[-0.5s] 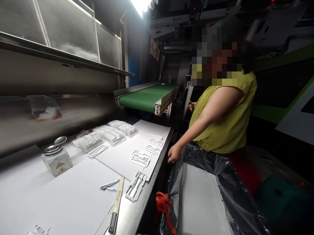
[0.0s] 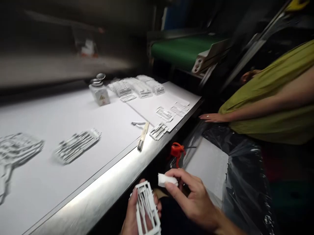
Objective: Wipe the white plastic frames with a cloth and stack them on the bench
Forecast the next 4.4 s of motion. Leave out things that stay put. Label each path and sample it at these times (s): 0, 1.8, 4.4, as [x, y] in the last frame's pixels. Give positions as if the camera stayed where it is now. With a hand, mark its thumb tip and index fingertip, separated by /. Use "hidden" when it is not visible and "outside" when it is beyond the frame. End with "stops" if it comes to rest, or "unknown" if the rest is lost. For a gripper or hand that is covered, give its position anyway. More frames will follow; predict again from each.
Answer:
small white wiping cloth: [167, 180] [81, 130] [151, 183]
bunch of white plastic frames: hidden [4, 205] [134, 230]
white plastic frame: hidden [49, 145] [73, 147]
right hand: [168, 187]/[165, 181] [80, 127]/[87, 132] [154, 188]/[150, 185]

